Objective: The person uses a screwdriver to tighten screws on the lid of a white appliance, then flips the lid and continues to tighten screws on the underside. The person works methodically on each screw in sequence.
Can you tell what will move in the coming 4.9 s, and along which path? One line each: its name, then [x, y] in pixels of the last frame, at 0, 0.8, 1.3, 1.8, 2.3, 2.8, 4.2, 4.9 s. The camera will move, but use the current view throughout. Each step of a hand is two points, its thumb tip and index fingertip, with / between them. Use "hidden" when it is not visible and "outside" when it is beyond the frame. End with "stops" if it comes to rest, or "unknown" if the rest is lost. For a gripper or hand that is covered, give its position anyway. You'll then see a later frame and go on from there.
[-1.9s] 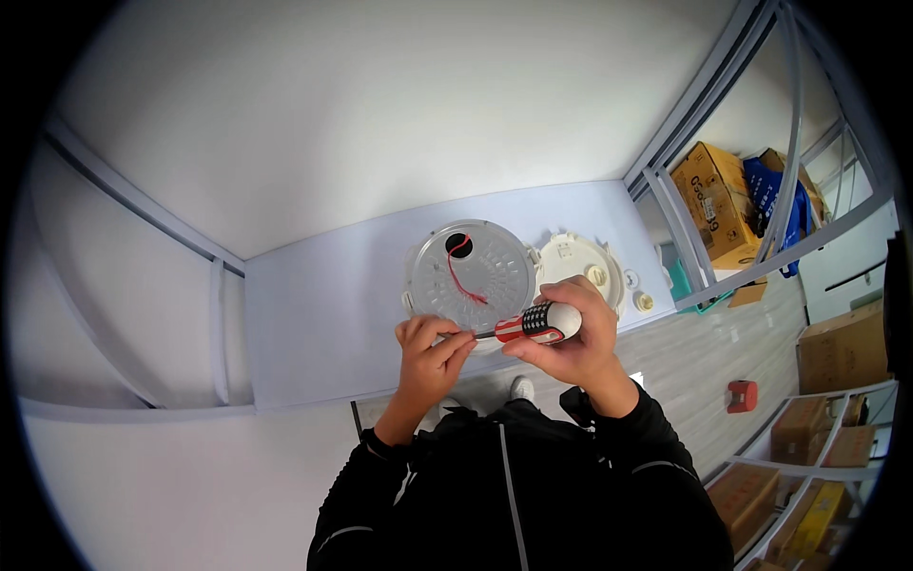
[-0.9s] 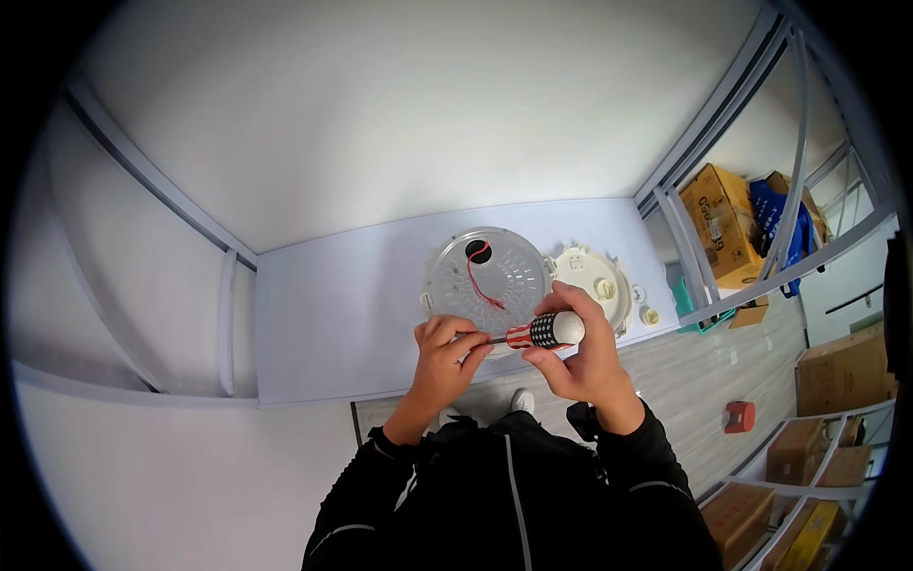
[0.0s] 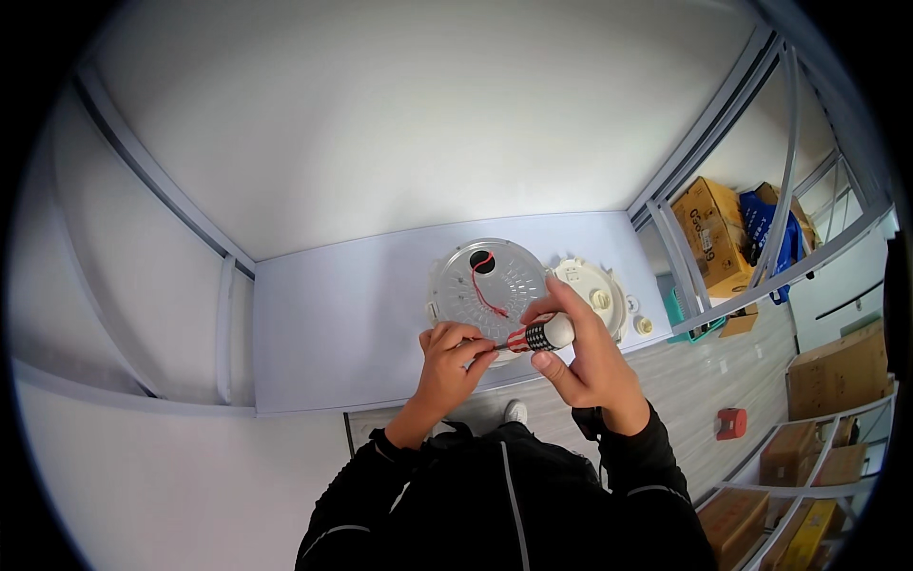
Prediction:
screwdriver with stars-and-stripes handle: [535, 337] [530, 324] [530, 317] [523, 316] [522, 321] [528, 326] [540, 336] [564, 335]
left hand: [494, 356]/[491, 348] [493, 356]/[490, 349] [494, 356]/[491, 349] [494, 357]/[492, 348] [494, 358]/[490, 348] [478, 353]/[443, 302] [463, 359]/[464, 347] [466, 360]/[464, 352]
right hand: [529, 361]/[543, 279] [518, 341]/[537, 263] [529, 329]/[534, 268] [512, 334]/[529, 260] [507, 345]/[522, 274] [523, 347]/[531, 280] [515, 351]/[540, 278] [534, 336]/[571, 296]

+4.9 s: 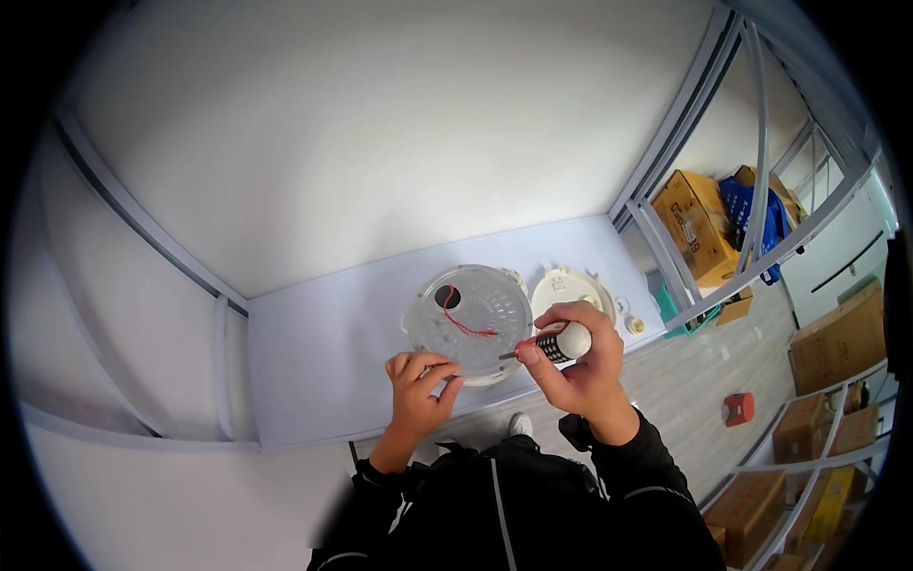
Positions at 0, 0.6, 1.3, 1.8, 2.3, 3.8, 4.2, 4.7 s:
screwdriver with stars-and-stripes handle: [548, 347] [561, 345] [587, 338] [599, 343] [601, 352] [560, 340] stops
left hand: [460, 379]/[457, 372] [503, 374]/[495, 369] [461, 376]/[452, 369] [488, 379]/[472, 377] [477, 355]/[475, 349] [474, 373]/[475, 373] [482, 377]/[482, 377] [475, 380]/[477, 377]
right hand: [519, 350]/[551, 308] [528, 348]/[565, 310] [557, 335]/[597, 301] [571, 335]/[609, 307] [578, 342]/[611, 316] [537, 336]/[565, 304] stops

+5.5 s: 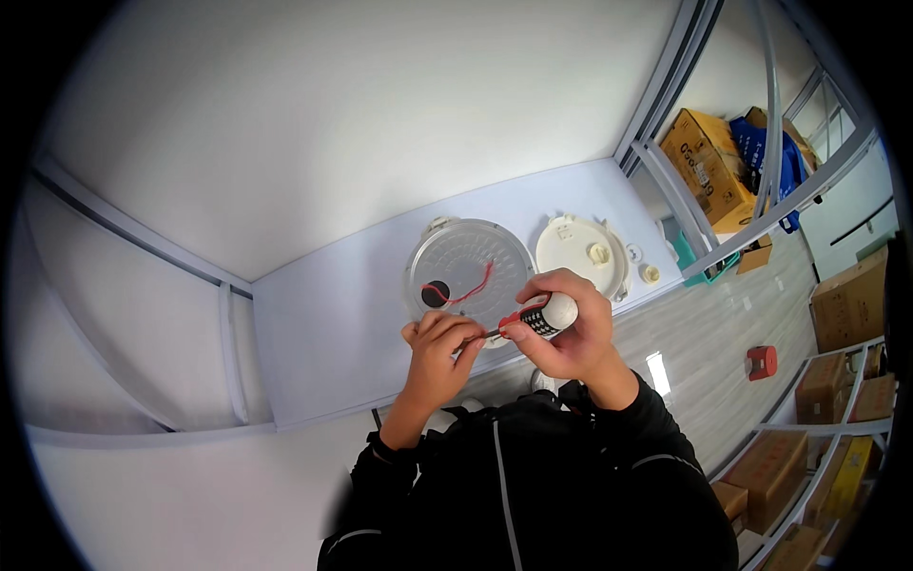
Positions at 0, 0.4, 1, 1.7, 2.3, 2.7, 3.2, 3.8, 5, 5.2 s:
screwdriver with stars-and-stripes handle: [535, 320] [533, 318] [521, 313] [509, 308] [499, 311] [490, 308] [497, 309] [490, 323] [493, 317] [499, 311]
right hand: [506, 328]/[532, 279] [503, 329]/[530, 279] [499, 335]/[514, 267] [484, 324]/[497, 260] [491, 319]/[482, 268] [476, 327]/[471, 275] [479, 330]/[474, 276] [488, 350]/[469, 299] [494, 334]/[475, 290] [497, 320]/[485, 280]

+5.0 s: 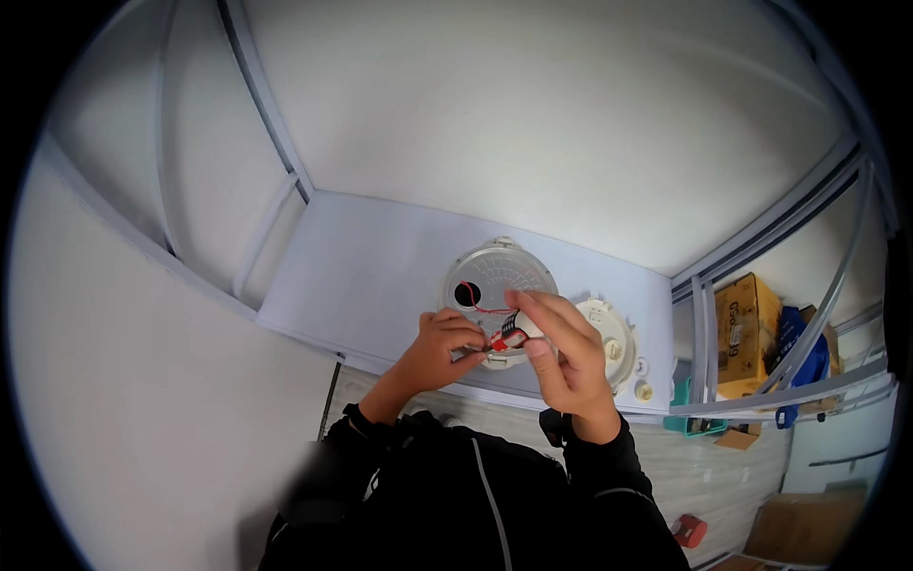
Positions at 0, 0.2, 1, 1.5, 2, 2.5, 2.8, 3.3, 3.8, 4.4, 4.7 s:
screwdriver with stars-and-stripes handle: [514, 333] [520, 332] [568, 308] [588, 325] [590, 329] [584, 330] [587, 330] [557, 323] [542, 316] [522, 314] [520, 314]
left hand: [481, 360]/[481, 350] [482, 360]/[482, 350] [496, 359]/[495, 354] [504, 352]/[502, 351] [478, 331]/[476, 323] [481, 330]/[479, 324] [482, 328]/[477, 324] [453, 341]/[457, 333] [448, 343]/[448, 336] [452, 338]/[459, 333] [453, 340]/[460, 334]
right hand: [505, 348]/[514, 303] [514, 339]/[525, 300] [548, 322]/[599, 262] [564, 334]/[614, 284] [567, 339]/[612, 291] [560, 341]/[602, 293] [564, 341]/[607, 293] [534, 336]/[570, 284] [518, 326]/[560, 276] [497, 323]/[547, 278] [494, 320]/[547, 278]

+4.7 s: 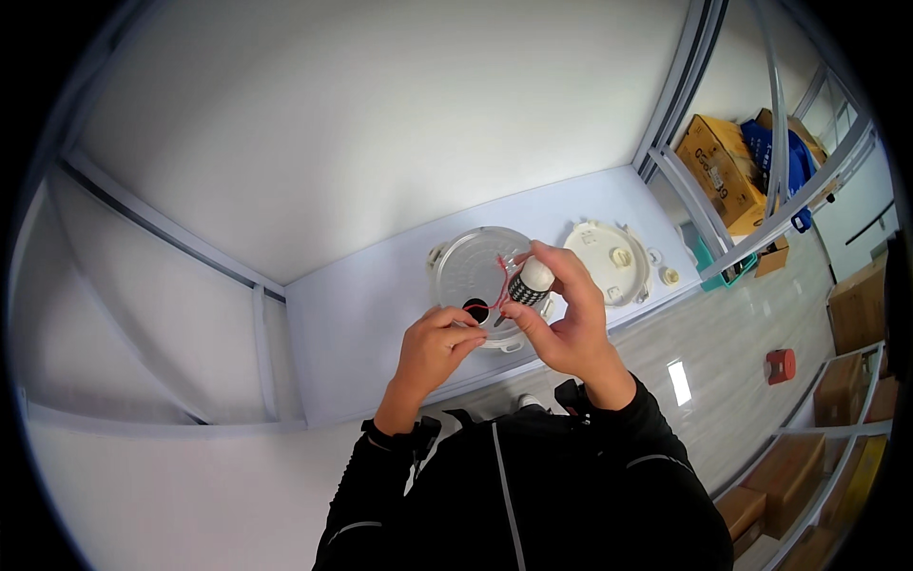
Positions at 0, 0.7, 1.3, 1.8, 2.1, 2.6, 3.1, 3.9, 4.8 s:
screwdriver with stars-and-stripes handle: [524, 290] [524, 289] [525, 285] [536, 280] [532, 281] [527, 284] [524, 292] [501, 310] [485, 312]
right hand: [505, 308]/[526, 245] [504, 309]/[524, 242] [506, 306]/[521, 242] [517, 302]/[536, 236] [513, 302]/[531, 237] [507, 305]/[523, 240] [505, 318]/[522, 249] [482, 339]/[498, 274] [480, 331]/[478, 277]

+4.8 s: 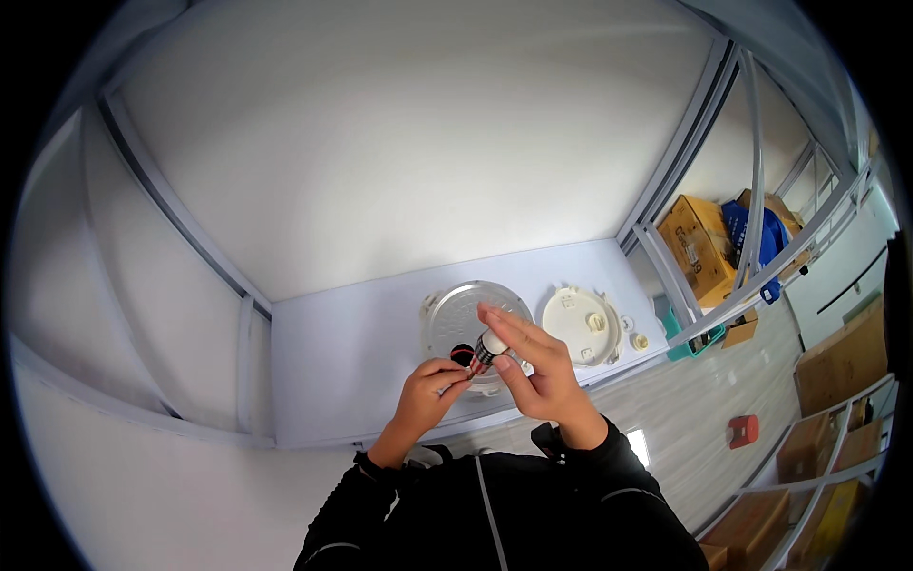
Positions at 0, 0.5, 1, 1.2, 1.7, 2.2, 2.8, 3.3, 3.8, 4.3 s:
right hand: [477, 368]/[484, 320] [482, 370]/[481, 325] [491, 362]/[484, 311] [480, 365]/[480, 317] [469, 374]/[466, 324] [479, 369]/[478, 323] [476, 378]/[476, 327] [480, 371]/[481, 321] [465, 381]/[462, 332] [467, 396]/[476, 342]

